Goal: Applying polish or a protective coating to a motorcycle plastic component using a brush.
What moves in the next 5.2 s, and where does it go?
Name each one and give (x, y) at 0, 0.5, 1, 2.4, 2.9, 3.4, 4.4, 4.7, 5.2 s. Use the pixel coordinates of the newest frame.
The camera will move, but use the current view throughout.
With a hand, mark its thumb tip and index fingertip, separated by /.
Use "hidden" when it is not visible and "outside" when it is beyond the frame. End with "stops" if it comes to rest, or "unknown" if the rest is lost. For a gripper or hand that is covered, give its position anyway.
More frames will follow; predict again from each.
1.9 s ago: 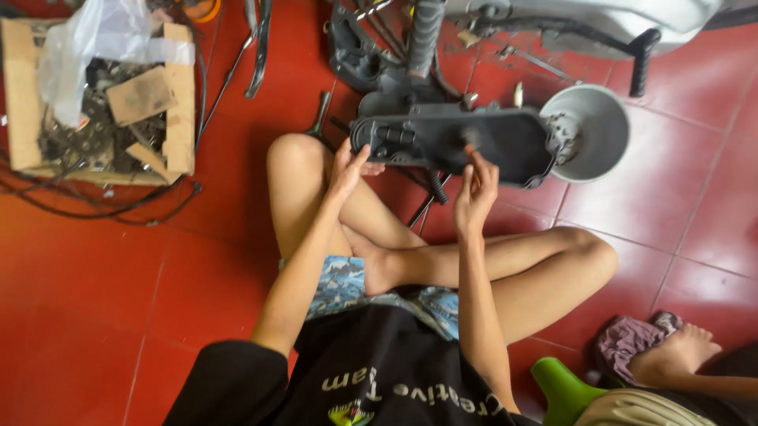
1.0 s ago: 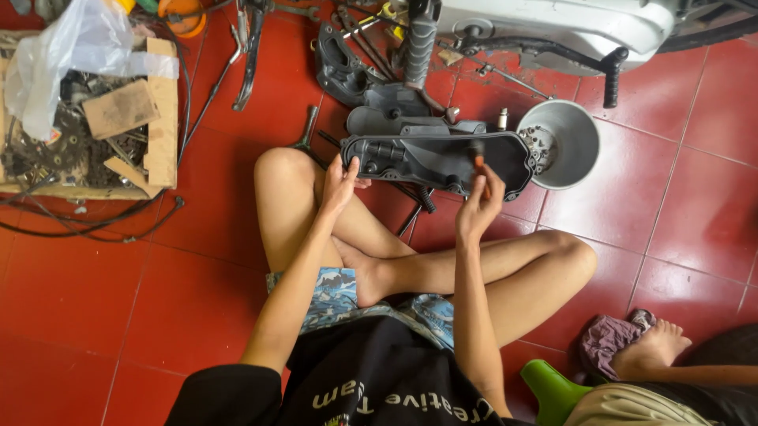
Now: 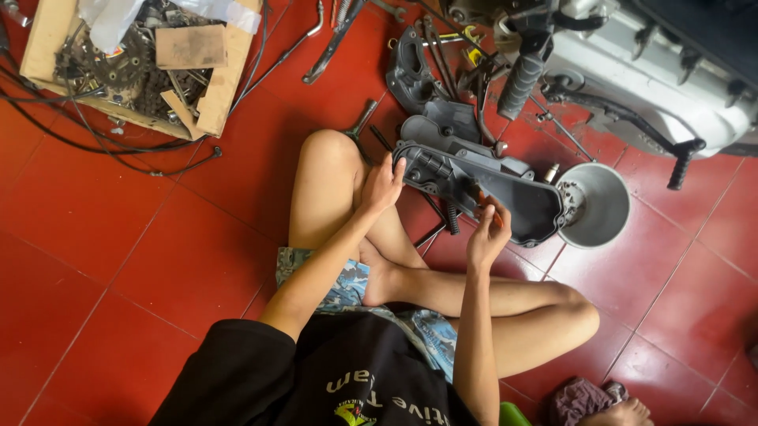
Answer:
black plastic air filter cover: (477, 193) (478, 194) (474, 193) (453, 195) (452, 194) (454, 204) (460, 191) (453, 193) (452, 193)
small orange-handled brush: (486, 202) (467, 199) (458, 207) (469, 202) (485, 214) (447, 204) (459, 200) (491, 219) (522, 236)
left hand: (405, 162)/(399, 162) (405, 160)/(404, 171) (402, 161)/(398, 171) (385, 150)/(390, 156) (395, 160)/(389, 153) (387, 153)/(389, 150) (379, 155)/(382, 152) (378, 154)/(380, 149) (380, 150)/(381, 146)
right hand: (492, 206)/(490, 196) (469, 206)/(467, 195) (451, 219)/(453, 212) (474, 203)/(475, 194) (491, 215)/(492, 207) (449, 217)/(448, 203) (463, 214)/(463, 202) (495, 226)/(500, 219) (518, 249)/(535, 242)

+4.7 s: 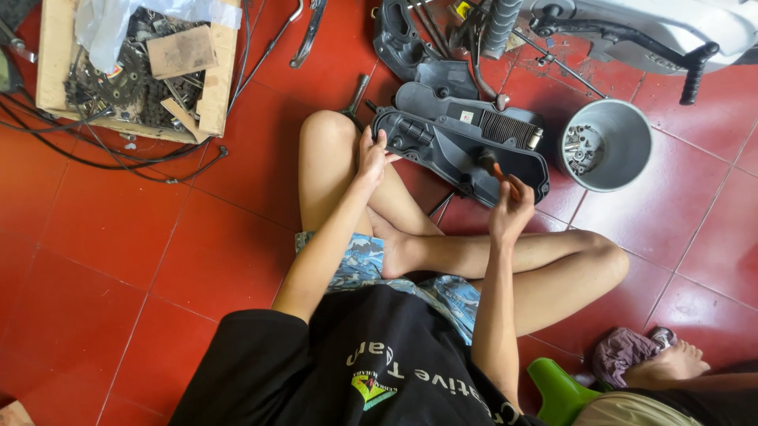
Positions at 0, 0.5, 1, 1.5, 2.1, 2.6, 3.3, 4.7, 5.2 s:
small orange-handled brush: (500, 175) (534, 188) (528, 184) (521, 199) (525, 203) (499, 202) (498, 195) (521, 187) (530, 191)
right hand: (505, 181)/(510, 174) (531, 201)/(549, 192) (524, 196)/(536, 184) (520, 196)/(519, 186) (524, 203)/(526, 198) (495, 200)/(495, 195) (504, 198)/(502, 193) (510, 200)/(507, 194) (515, 201)/(514, 194)

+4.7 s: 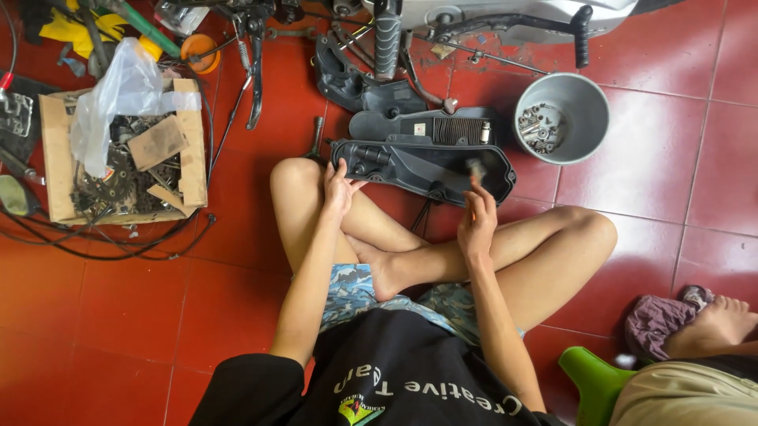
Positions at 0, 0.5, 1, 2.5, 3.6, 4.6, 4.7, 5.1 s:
small orange-handled brush: (476, 182) (485, 184) (455, 189) (464, 195) (477, 190) (443, 190) (454, 188) (477, 175)
left hand: (340, 161)/(337, 157) (340, 162)/(339, 157) (354, 164)/(325, 153) stops
right hand: (470, 197)/(466, 193) (474, 197)/(471, 191) (455, 199)/(450, 193) (457, 201)/(458, 189) (470, 197)/(476, 181) (443, 199)/(443, 191) (455, 196)/(459, 185) (466, 195)/(475, 175)

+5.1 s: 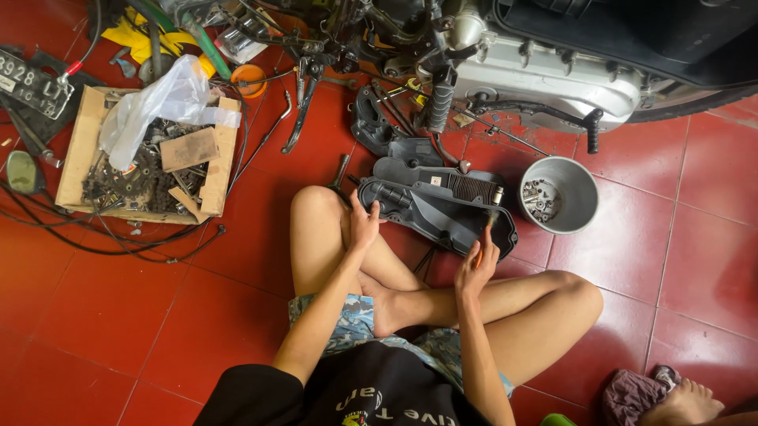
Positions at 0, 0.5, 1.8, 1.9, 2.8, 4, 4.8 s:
small orange-handled brush: (489, 227) (466, 225) (454, 227) (436, 228) (431, 231) (487, 234) (496, 237)
right hand: (477, 243)/(487, 227) (450, 234)/(467, 219) (440, 239)/(457, 224) (425, 244)/(438, 225) (423, 244)/(434, 225) (474, 243)/(489, 229) (485, 245)/(498, 231)

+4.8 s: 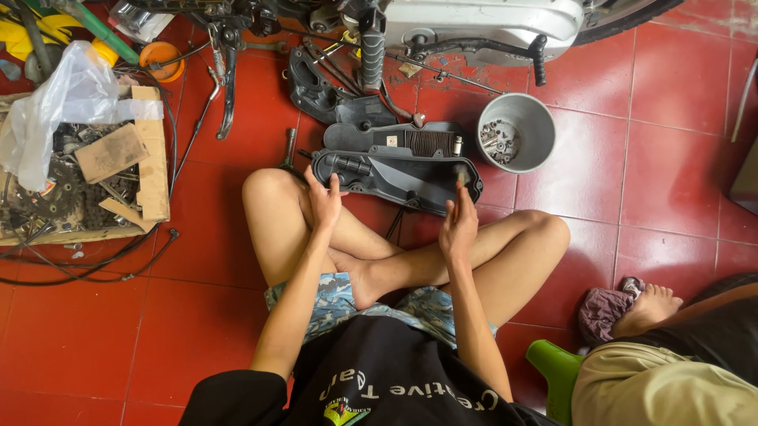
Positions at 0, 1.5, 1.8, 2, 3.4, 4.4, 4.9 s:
black plastic air filter cover: (397, 180) (399, 181) (398, 180) (399, 180) (405, 179) (413, 191) (460, 185)
small orange-handled brush: (459, 189) (411, 193) (402, 196) (385, 196) (398, 203) (470, 244) (529, 234)
left hand: (333, 177)/(314, 164) (336, 174)/(318, 163) (336, 174)/(318, 162) (336, 174)/(319, 162) (341, 177)/(340, 170) (444, 250)/(443, 241) (356, 184)/(354, 173)
right hand: (449, 199)/(460, 182) (403, 203)/(396, 192) (397, 198)/(393, 191) (382, 202)/(374, 193) (394, 202)/(387, 201) (454, 223)/(450, 215) (554, 197)/(540, 201)

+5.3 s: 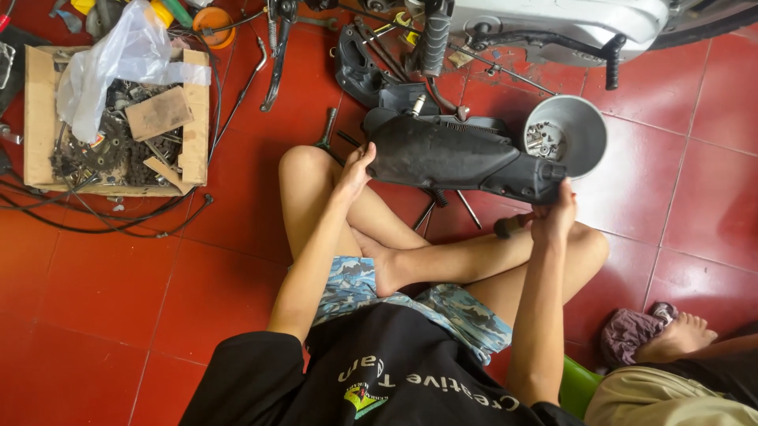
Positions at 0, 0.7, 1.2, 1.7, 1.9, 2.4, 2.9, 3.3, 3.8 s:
black plastic air filter cover: (464, 157) (449, 157) (450, 157) (452, 159) (445, 155) stops
small orange-handled brush: (525, 220) (517, 215) (499, 200) (480, 193) (422, 198) (513, 180) (458, 160) (479, 166) (489, 158)
left hand: (373, 144)/(381, 148) (375, 145)/(365, 143) (379, 150)/(366, 143) (379, 152)/(373, 142) (386, 157)/(377, 143) (380, 153)/(373, 143) (375, 153)/(374, 143) stops
right hand: (568, 178)/(556, 191) (526, 197)/(544, 190) (495, 195)/(494, 190) (473, 187)/(475, 177) (417, 193)/(412, 187) (505, 179)/(512, 167) (467, 154)/(460, 151) (474, 162)/(472, 152) (486, 147)/(482, 143)

